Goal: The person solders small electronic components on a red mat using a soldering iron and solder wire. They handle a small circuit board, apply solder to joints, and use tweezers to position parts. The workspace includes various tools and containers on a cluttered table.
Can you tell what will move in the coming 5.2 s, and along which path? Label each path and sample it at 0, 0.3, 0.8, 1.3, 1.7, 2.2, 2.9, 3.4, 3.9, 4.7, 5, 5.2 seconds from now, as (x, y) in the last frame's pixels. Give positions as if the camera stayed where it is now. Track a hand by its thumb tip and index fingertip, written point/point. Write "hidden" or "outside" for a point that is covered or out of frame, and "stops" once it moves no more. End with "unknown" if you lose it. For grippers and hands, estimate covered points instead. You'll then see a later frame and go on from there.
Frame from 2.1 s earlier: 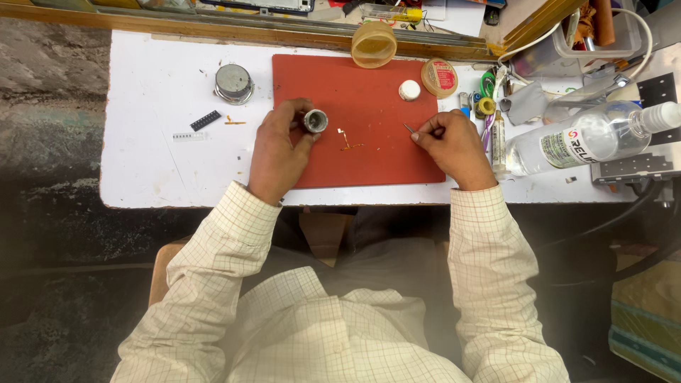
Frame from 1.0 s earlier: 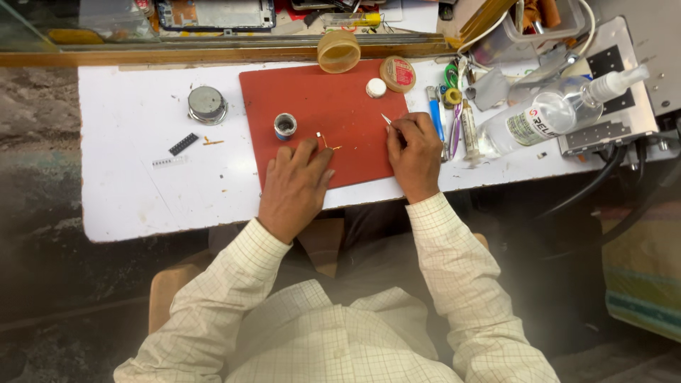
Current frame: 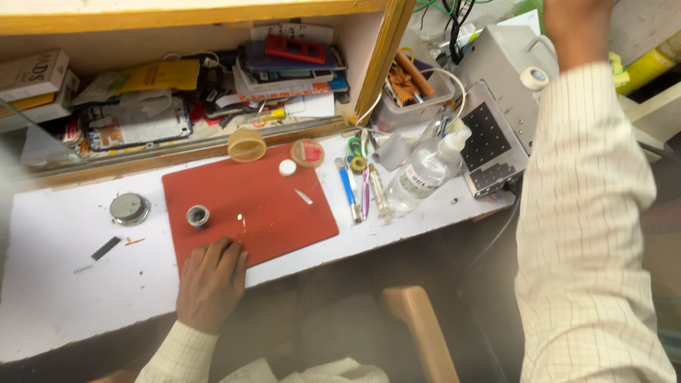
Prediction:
soldering iron: hidden hidden hidden hidden hidden hidden (637, 159) (638, 160) (541, 196) (338, 270) (338, 262) (333, 269)
left hand: (244, 254)/(238, 244) (238, 249)/(234, 240) (237, 246)/(235, 234) (235, 242)/(232, 232) (220, 234)/(216, 230) (206, 255)/(209, 247) (200, 264)/(202, 254) (203, 265)/(204, 259) (232, 255)/(227, 249) (254, 275)/(248, 251) (258, 282)/(251, 258) (260, 270)/(258, 255)
right hand: (524, 11)/outside outside outside (513, 8)/outside (622, 198)/(627, 193) (637, 155)/(639, 154) (601, 158)/(629, 160) (666, 150)/(650, 157) outside/(653, 333) (339, 265)/(335, 262) (336, 266)/(329, 256) (332, 269)/(324, 258)

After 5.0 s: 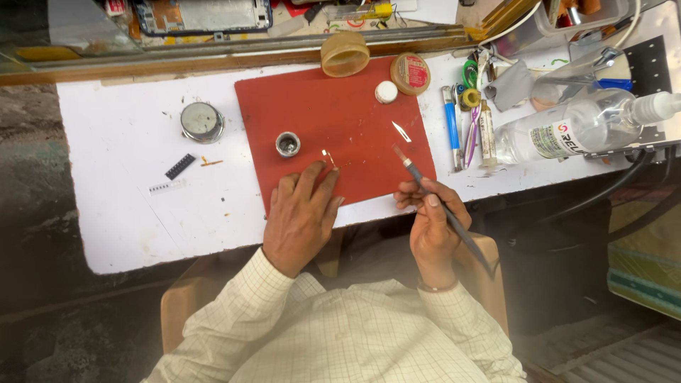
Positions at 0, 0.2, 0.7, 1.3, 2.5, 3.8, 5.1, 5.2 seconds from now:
small open cylindrical can: (287, 144) (287, 144) (287, 144) (287, 144) (287, 144) (259, 150) (136, 132) (136, 132)
soldering iron: (431, 190) (427, 199) (431, 221) (424, 214) (423, 155) (454, 199) (463, 209) (453, 217)
thin flex cable with white connector: (330, 159) (330, 159) (344, 168) (342, 173) (340, 170) stops
left hand: (338, 199)/(333, 169) (342, 185)/(341, 168) (342, 184)/(345, 171) (338, 200)/(347, 177) (342, 200)/(346, 178) (279, 154)/(258, 136) (417, 120)/(419, 101) (440, 110)/(443, 95)
right hand: (432, 197)/(424, 183) (432, 203)/(421, 186) (419, 210)/(421, 204) (407, 208)/(414, 199) (405, 145)/(410, 138) (435, 187)/(437, 183) (449, 195)/(448, 187) (441, 208)/(446, 197)

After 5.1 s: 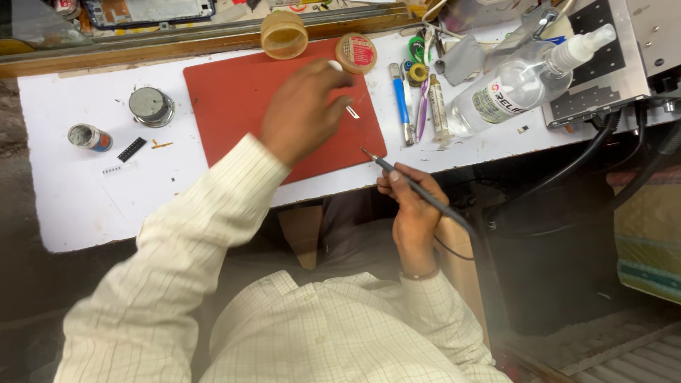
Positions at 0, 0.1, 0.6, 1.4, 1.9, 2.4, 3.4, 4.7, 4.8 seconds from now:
soldering iron: (413, 187) (403, 196) (388, 198) (410, 198) (391, 197) (384, 192) (424, 193) (348, 157) (347, 157)
yellow solder wire spool: (417, 73) (417, 73) (417, 73) (417, 73) (424, 58) (430, 36) (223, 121) (238, 166) (239, 165)
left hand: (348, 101)/(347, 84) (375, 92)/(377, 78) (407, 77)/(411, 58) (422, 82)/(420, 54) (418, 71)/(413, 51) (430, 55)/(413, 34) (232, 134)/(236, 106) (261, 160)/(265, 147) (264, 162)/(266, 148)
right hand: (395, 174)/(395, 167) (388, 187)/(392, 175) (382, 203)/(376, 196) (400, 184)/(400, 183) (383, 195)/(388, 184) (377, 200)/(375, 191) (416, 179)/(419, 176) (344, 150)/(338, 147) (343, 150)/(338, 148)

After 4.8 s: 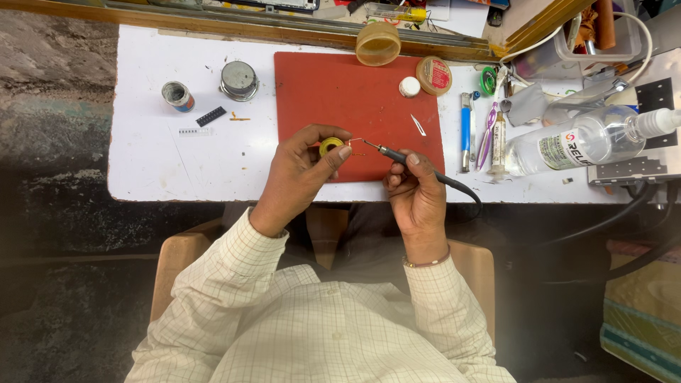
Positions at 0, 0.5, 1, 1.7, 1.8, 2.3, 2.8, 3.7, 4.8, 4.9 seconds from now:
soldering iron: (415, 165) (415, 165) (419, 166) (414, 160) (415, 165) (446, 166) (431, 171) (421, 164) (453, 194) (445, 191)
yellow solder wire spool: (332, 148) (332, 148) (327, 146) (320, 146) (319, 146) (343, 159) (348, 161) (333, 156) (346, 165) (349, 167)
left hand: (347, 151)/(349, 139) (348, 151)/(350, 140) (344, 149)/(345, 139) (337, 147)/(337, 137) (337, 147)/(336, 138) (359, 162)/(362, 150) (365, 164)/(366, 153) (349, 160)/(351, 146) (363, 170)/(364, 157) (365, 173)/(368, 160)
right hand: (413, 158)/(407, 155) (412, 159)/(407, 155) (416, 159)/(413, 153) (397, 141)/(400, 132) (399, 146)/(400, 137) (449, 160)/(443, 156) (431, 166)/(422, 162) (404, 153)/(409, 142) (452, 189)/(446, 181) (448, 185)/(438, 181)

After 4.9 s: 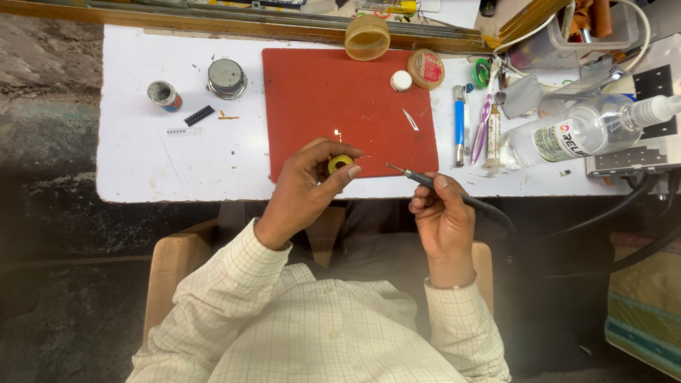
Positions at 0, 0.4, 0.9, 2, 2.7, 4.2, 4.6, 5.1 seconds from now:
soldering iron: (441, 187) (434, 186) (432, 186) (431, 188) (434, 188) (401, 193) stops
yellow solder wire spool: (340, 165) (346, 169) (349, 171) (348, 170) (330, 160) (231, 131) stops
thin flex cable with white connector: (339, 136) (339, 136) (339, 136) (339, 136) (339, 136) (358, 146) stops
left hand: (357, 170)/(360, 157) (364, 174)/(366, 161) (367, 178)/(368, 164) (366, 176)/(367, 163) (344, 164)/(345, 150) (348, 147)/(340, 144) stops
right hand: (444, 181)/(433, 177) (439, 180)/(427, 176) (436, 180)/(423, 177) (435, 181)/(423, 177) (439, 182)/(427, 178) (386, 182)/(393, 175) stops

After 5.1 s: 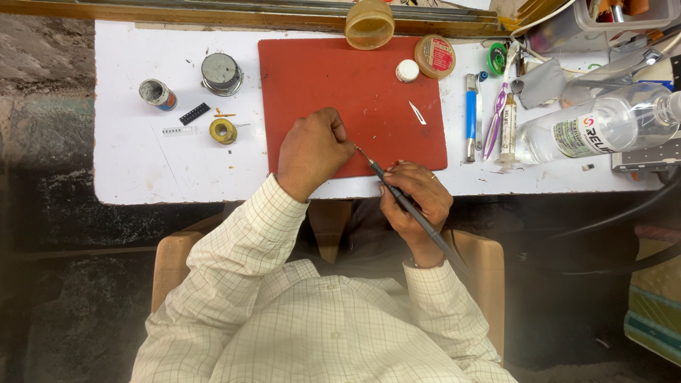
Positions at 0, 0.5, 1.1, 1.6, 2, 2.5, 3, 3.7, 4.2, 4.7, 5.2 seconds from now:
soldering iron: (399, 195) (399, 195) (398, 194) (399, 195) (400, 195) (400, 196) (400, 195) (400, 196) (434, 195) (497, 208) (481, 141)
thin flex cable with white connector: (356, 147) (356, 147) (356, 147) (358, 148) (357, 147) (359, 148) (359, 147) (358, 148) (356, 146) (339, 141) (339, 141)
left hand: (346, 148)/(337, 145) (346, 148)/(338, 145) (348, 147)/(338, 146) (346, 148)/(337, 145) (347, 147)/(338, 145) (346, 148)/(338, 146) (347, 147)/(338, 146) (348, 148)/(338, 146) (346, 142)/(335, 141) (351, 150)/(338, 150) (370, 177)/(358, 176)
right hand: (381, 182)/(387, 175) (381, 183)/(386, 176) (381, 183)/(386, 176) (382, 182)/(387, 175) (382, 182)/(386, 175) (384, 182)/(388, 175) (384, 182)/(388, 175) (382, 182)/(388, 175) (417, 185)/(426, 176) (490, 184)/(495, 173) (481, 130)/(483, 109)

